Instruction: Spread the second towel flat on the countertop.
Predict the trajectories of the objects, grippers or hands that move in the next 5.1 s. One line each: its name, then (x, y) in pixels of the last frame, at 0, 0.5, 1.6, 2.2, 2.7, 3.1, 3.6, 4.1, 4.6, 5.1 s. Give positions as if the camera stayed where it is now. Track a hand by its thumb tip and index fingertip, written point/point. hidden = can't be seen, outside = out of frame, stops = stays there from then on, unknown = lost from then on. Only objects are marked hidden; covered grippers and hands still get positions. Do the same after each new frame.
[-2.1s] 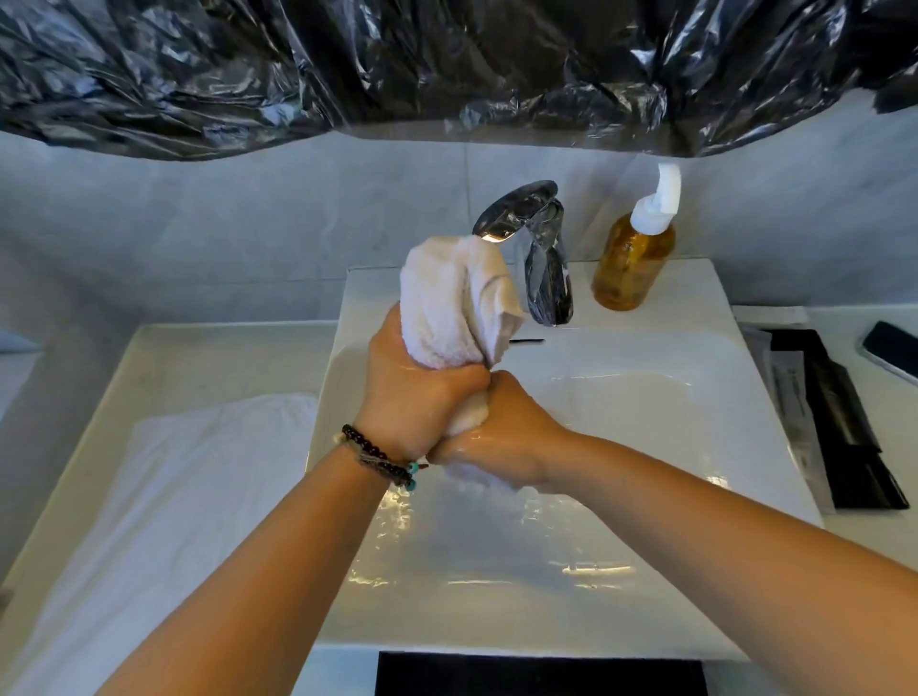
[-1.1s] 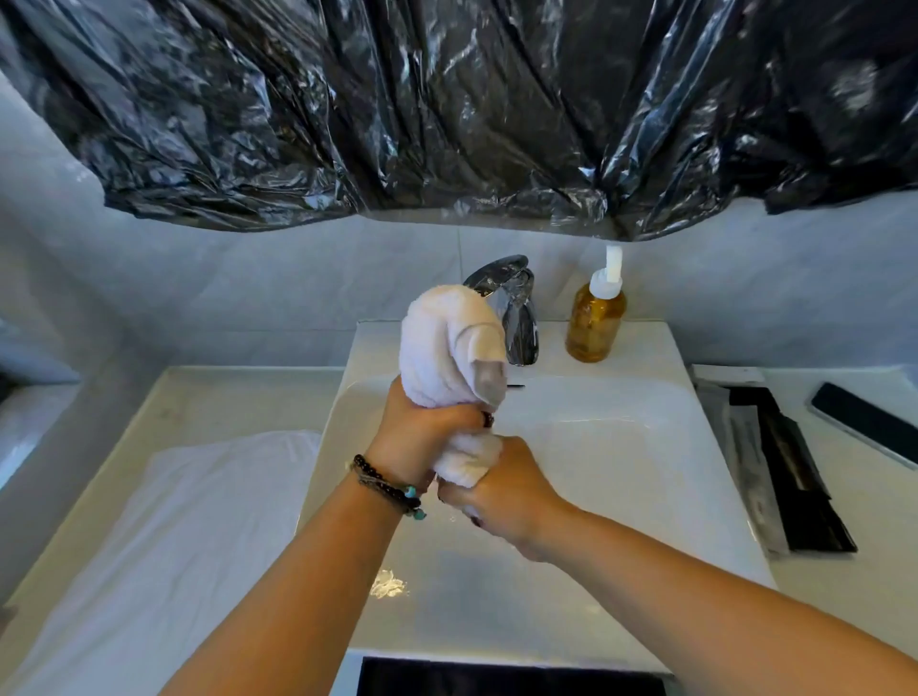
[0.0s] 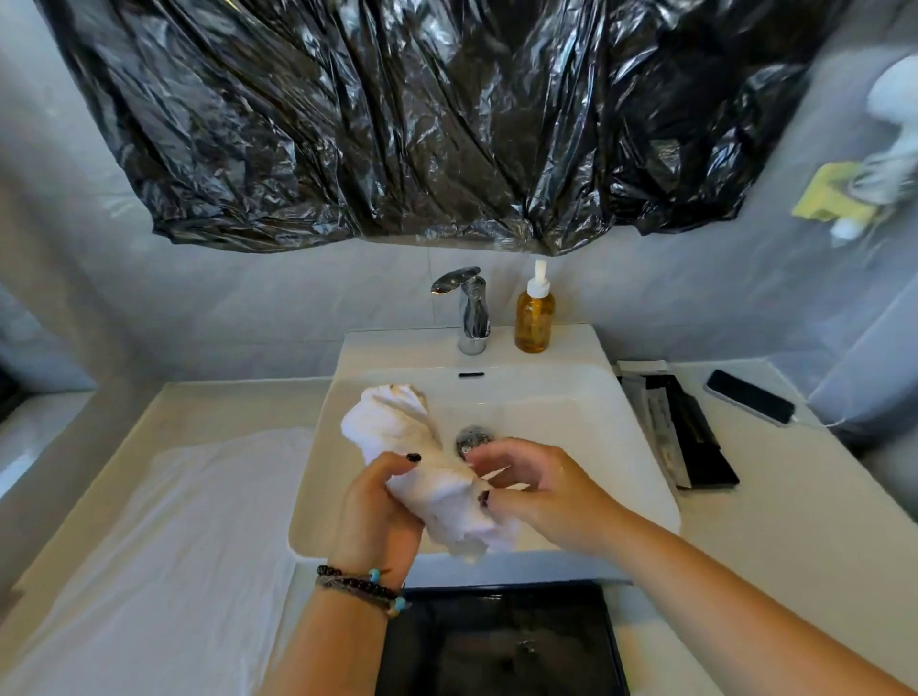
white towel: (427, 471) (599, 560) outside outside outside outside outside outside outside outside
left hand: (418, 465)/(434, 438) (611, 541)/(556, 434) outside outside outside outside outside outside outside outside
right hand: (480, 497)/(461, 457) (653, 527)/(649, 532) outside outside outside outside outside outside outside outside

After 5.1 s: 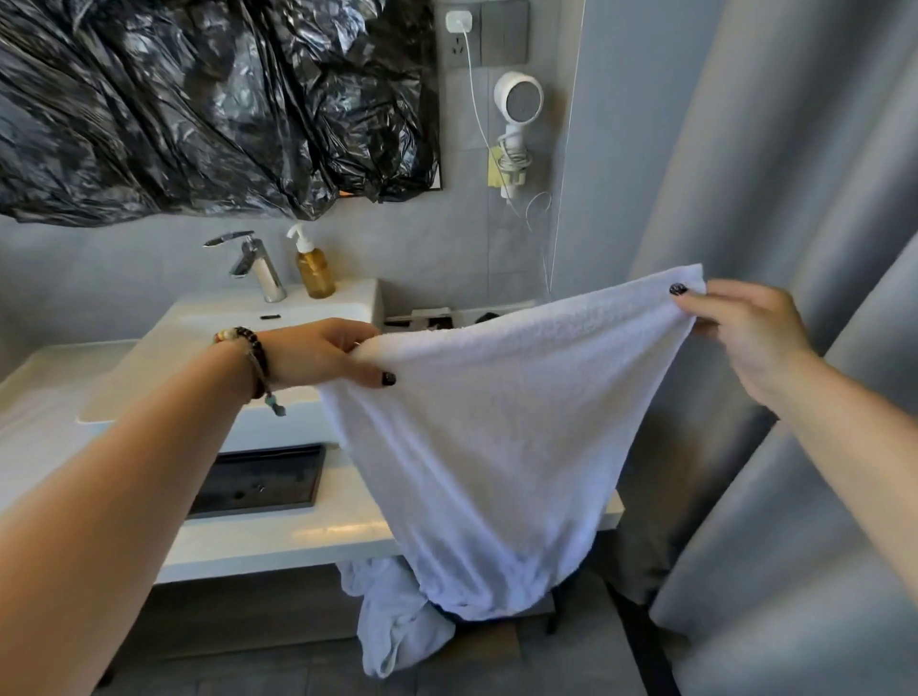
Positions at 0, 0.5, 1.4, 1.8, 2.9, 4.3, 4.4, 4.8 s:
white towel: (505, 438) (468, 433) (458, 410) (462, 421) (466, 439) (466, 452) (466, 448) (476, 437)
left hand: (395, 387)/(394, 374) (385, 336)/(352, 352) (404, 332)/(392, 335) (405, 332)/(396, 325) (403, 506)/(400, 517) (446, 391)/(435, 370) (439, 383)/(429, 358) (423, 364)/(424, 368)
right hand: (668, 296)/(669, 294) (594, 314)/(584, 312) (514, 326)/(511, 324) (491, 342)/(492, 338) (555, 506)/(558, 500) (501, 398)/(500, 394) (500, 395)/(500, 390) (521, 353)/(518, 361)

